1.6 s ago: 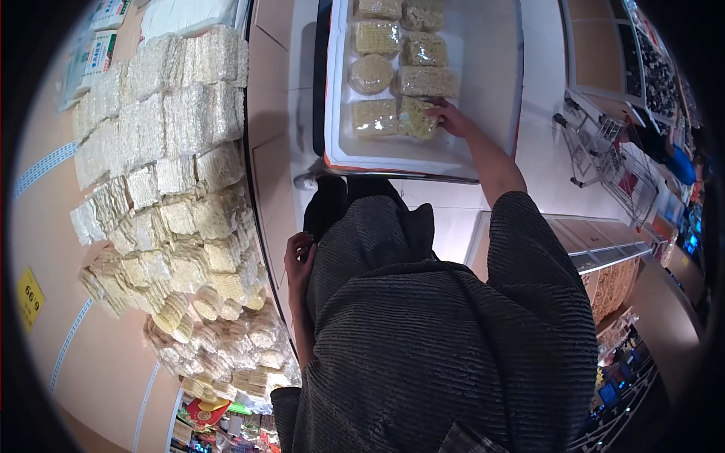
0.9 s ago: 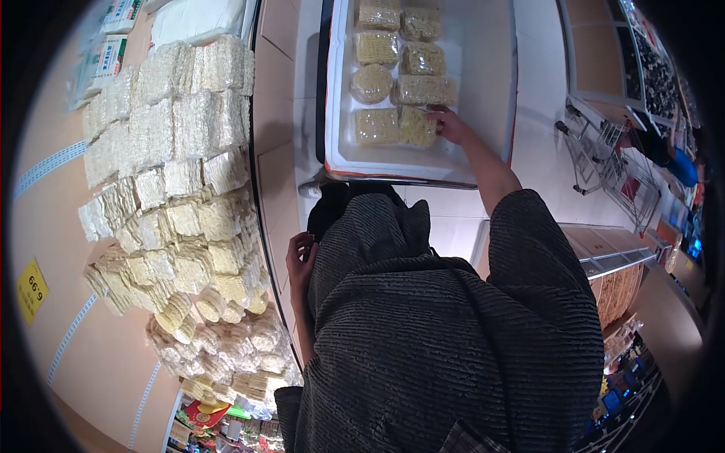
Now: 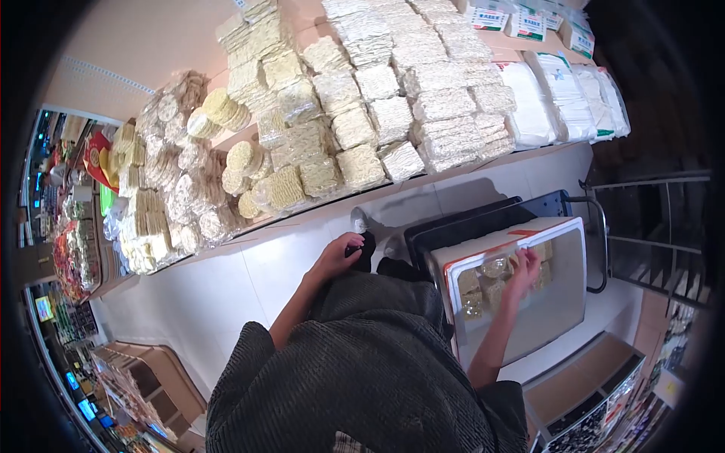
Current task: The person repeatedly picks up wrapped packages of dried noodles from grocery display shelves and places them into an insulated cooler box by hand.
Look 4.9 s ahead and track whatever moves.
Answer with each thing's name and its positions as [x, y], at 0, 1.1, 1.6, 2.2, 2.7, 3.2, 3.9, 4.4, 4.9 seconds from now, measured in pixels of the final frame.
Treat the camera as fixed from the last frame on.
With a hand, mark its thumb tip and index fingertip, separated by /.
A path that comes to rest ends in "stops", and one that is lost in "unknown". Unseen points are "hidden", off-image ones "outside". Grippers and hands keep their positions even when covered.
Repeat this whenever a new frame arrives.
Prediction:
wrapped pale square noodle pack: [319, 176] [314, 146] [332, 165] [534, 294] [539, 301] stops
left hand: [360, 253]/[361, 240] [295, 150]/[296, 105] [325, 173]/[346, 118] [482, 254]/[503, 220] [484, 281]/[501, 255] [484, 274]/[497, 251] [478, 273]/[494, 252] [537, 273]/[524, 269] [350, 216]/[324, 202]
right hand: [521, 252]/[528, 249] [314, 159]/[303, 122] [336, 179]/[330, 134] [530, 300]/[557, 303] [538, 310]/[546, 298] [538, 302]/[542, 294] [522, 303]/[535, 291] [493, 262]/[499, 270] [371, 188]/[384, 192]

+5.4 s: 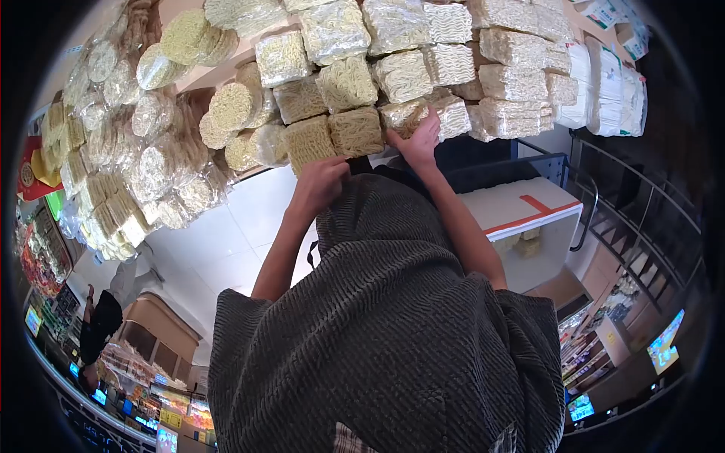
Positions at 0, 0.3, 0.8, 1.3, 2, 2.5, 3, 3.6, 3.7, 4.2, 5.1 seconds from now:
wrapped cream square noodle pack: [404, 117] [404, 113] [429, 134] [503, 238] [524, 280] [523, 269] [520, 258] [518, 258] [518, 258] [516, 255] [513, 255]
left hand: [336, 177]/[342, 177] [327, 168]/[334, 169] [349, 168]/[357, 163] [499, 259]/[506, 207] [521, 295]/[524, 266] [511, 283]/[513, 258] [470, 280]/[469, 251] [473, 277]/[468, 250] [474, 277]/[468, 250] [470, 276]/[465, 250] [458, 252]/[455, 229]
right hand: [387, 133]/[429, 104] [383, 124]/[426, 96] [423, 151]/[463, 113] [518, 268]/[537, 226] [517, 293]/[536, 299] [524, 271]/[532, 281] [518, 257]/[526, 270] [517, 255]/[522, 269] [515, 255]/[523, 270] [513, 251]/[518, 266] [510, 255]/[516, 266]

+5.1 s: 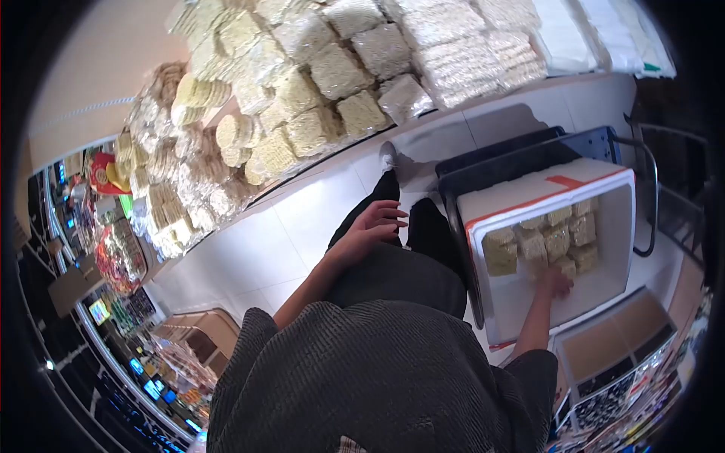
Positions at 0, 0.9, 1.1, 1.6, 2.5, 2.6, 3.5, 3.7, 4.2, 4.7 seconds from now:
wrapped wavy yellow noodle block: [274, 155] [246, 147] [237, 145] [223, 141] [421, 211] [402, 210] [421, 255] [480, 287] [529, 323] [528, 305]
left hand: [393, 227]/[399, 204] [277, 168]/[263, 126] [268, 167]/[254, 129] [263, 178]/[228, 134] [404, 244]/[452, 194] [391, 242]/[429, 184] [409, 265]/[425, 207] [454, 289]/[479, 234] [502, 330]/[540, 295] [510, 287]/[537, 259]
right hand: [557, 269]/[568, 284] [372, 150]/[386, 127] [333, 139]/[340, 118] [254, 175]/[283, 125] [432, 221]/[482, 187] [418, 215]/[464, 172] [427, 259]/[469, 207] [471, 300]/[505, 247] [511, 338]/[544, 312] [518, 314]/[543, 314]

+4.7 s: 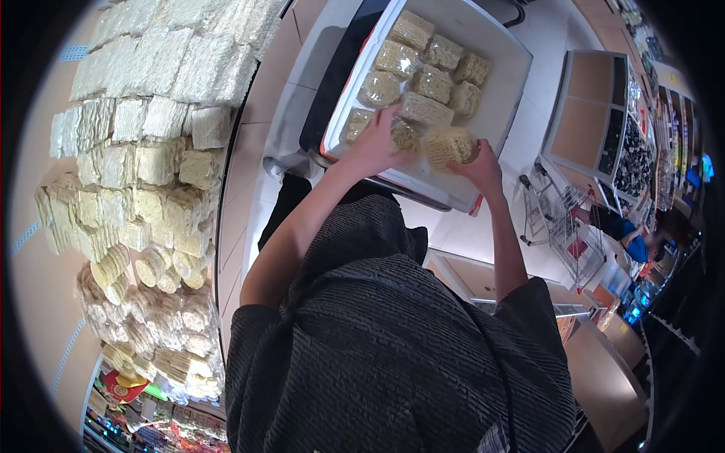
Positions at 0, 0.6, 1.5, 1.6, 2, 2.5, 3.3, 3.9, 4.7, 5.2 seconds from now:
wrapped wavy yellow noodle block: [447, 148] [444, 156] [437, 158] [436, 159] [434, 159] [438, 158] [438, 158] hidden hidden hidden
wrapped rectangular yellow noodle pack: [359, 126] [359, 126] [359, 126] [359, 126] [359, 126] [362, 127] [372, 120] [322, 122] [146, 246] [131, 290]
left hand: [405, 152]/[397, 108] [382, 156]/[379, 120] [300, 194]/[289, 167] [299, 194]/[288, 168] [292, 197]/[282, 171] [289, 203]/[281, 178] [328, 163]/[325, 142] [374, 153]/[329, 94] [175, 221]/[176, 205] [155, 267]/[158, 241]
right hand: [450, 165]/[476, 142] [439, 158]/[469, 159] [426, 157]/[450, 163] [423, 160]/[441, 164] [422, 160]/[436, 164] [370, 140]/[369, 109] [367, 146]/[361, 108] [342, 152]/[387, 85] [174, 206]/[181, 181] [155, 255]/[147, 229]

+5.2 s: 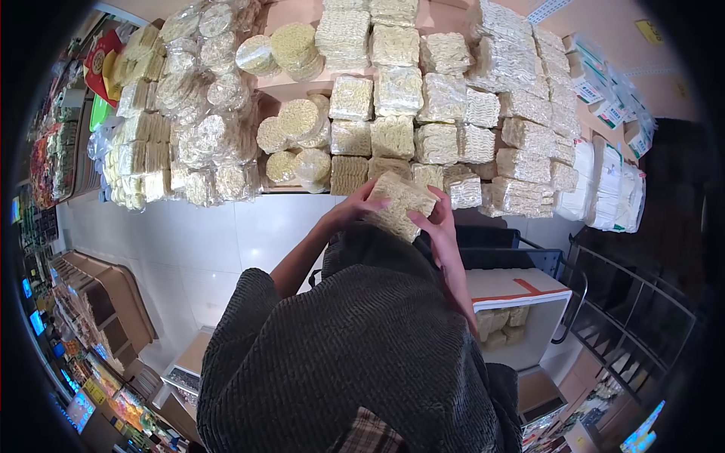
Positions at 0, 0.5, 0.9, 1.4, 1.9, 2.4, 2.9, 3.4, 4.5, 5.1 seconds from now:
wrapped rectangular yellow noodle pack: [401, 205] [362, 214] [363, 251] [378, 257] [322, 234] [308, 193] [341, 164] [346, 153] [349, 139] [346, 138]
left hand: [388, 202]/[393, 181] [352, 207]/[361, 200] [341, 234]/[359, 225] [358, 237]/[374, 231] [307, 218]/[330, 218] [299, 179]/[310, 174] [350, 155]/[354, 140] [356, 141]/[356, 130] [338, 129]/[334, 126] [330, 171]/[323, 152]
right hand: [413, 213]/[426, 188] [380, 221]/[397, 193] [384, 251]/[391, 222] [399, 261]/[403, 239] [345, 239]/[349, 224] [324, 208]/[337, 197] [329, 184]/[343, 180] [344, 167]/[351, 162] [348, 162]/[361, 152] [473, 316]/[476, 311]

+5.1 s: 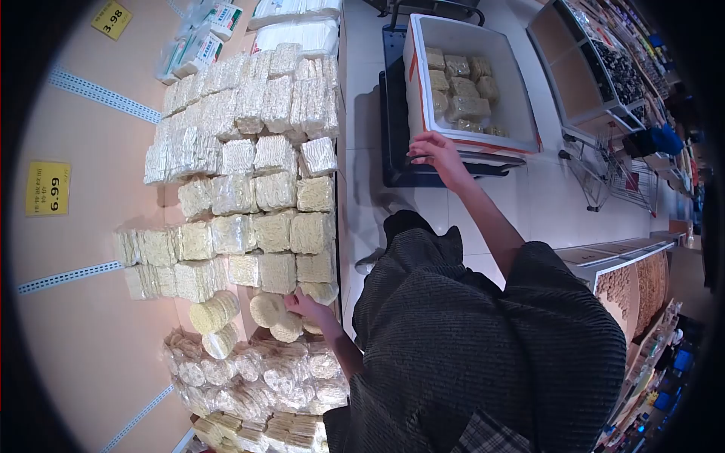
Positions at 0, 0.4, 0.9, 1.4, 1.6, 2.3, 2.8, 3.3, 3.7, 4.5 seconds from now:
wrapped round noodle pack: [438, 104] [439, 95] [436, 94] [456, 69] [455, 72] [351, 200] [319, 316] [240, 355] [186, 349] [181, 328]
left hand: [298, 290]/[287, 294] [341, 241]/[327, 242] [448, 118]/[446, 115] [451, 105]/[436, 101] [456, 96]/[436, 92] [356, 209]/[343, 205] [327, 316]/[322, 309] [247, 360]/[246, 345] [185, 356]/[194, 349] [181, 335]/[197, 339]
right hand: [419, 143]/[415, 139] [433, 107]/[441, 87] [426, 109]/[432, 84] [452, 88]/[459, 61] [457, 92]/[457, 59] [365, 192]/[341, 166] [325, 298]/[316, 291] [240, 338]/[239, 324] [178, 336]/[179, 322] [178, 325]/[177, 305]

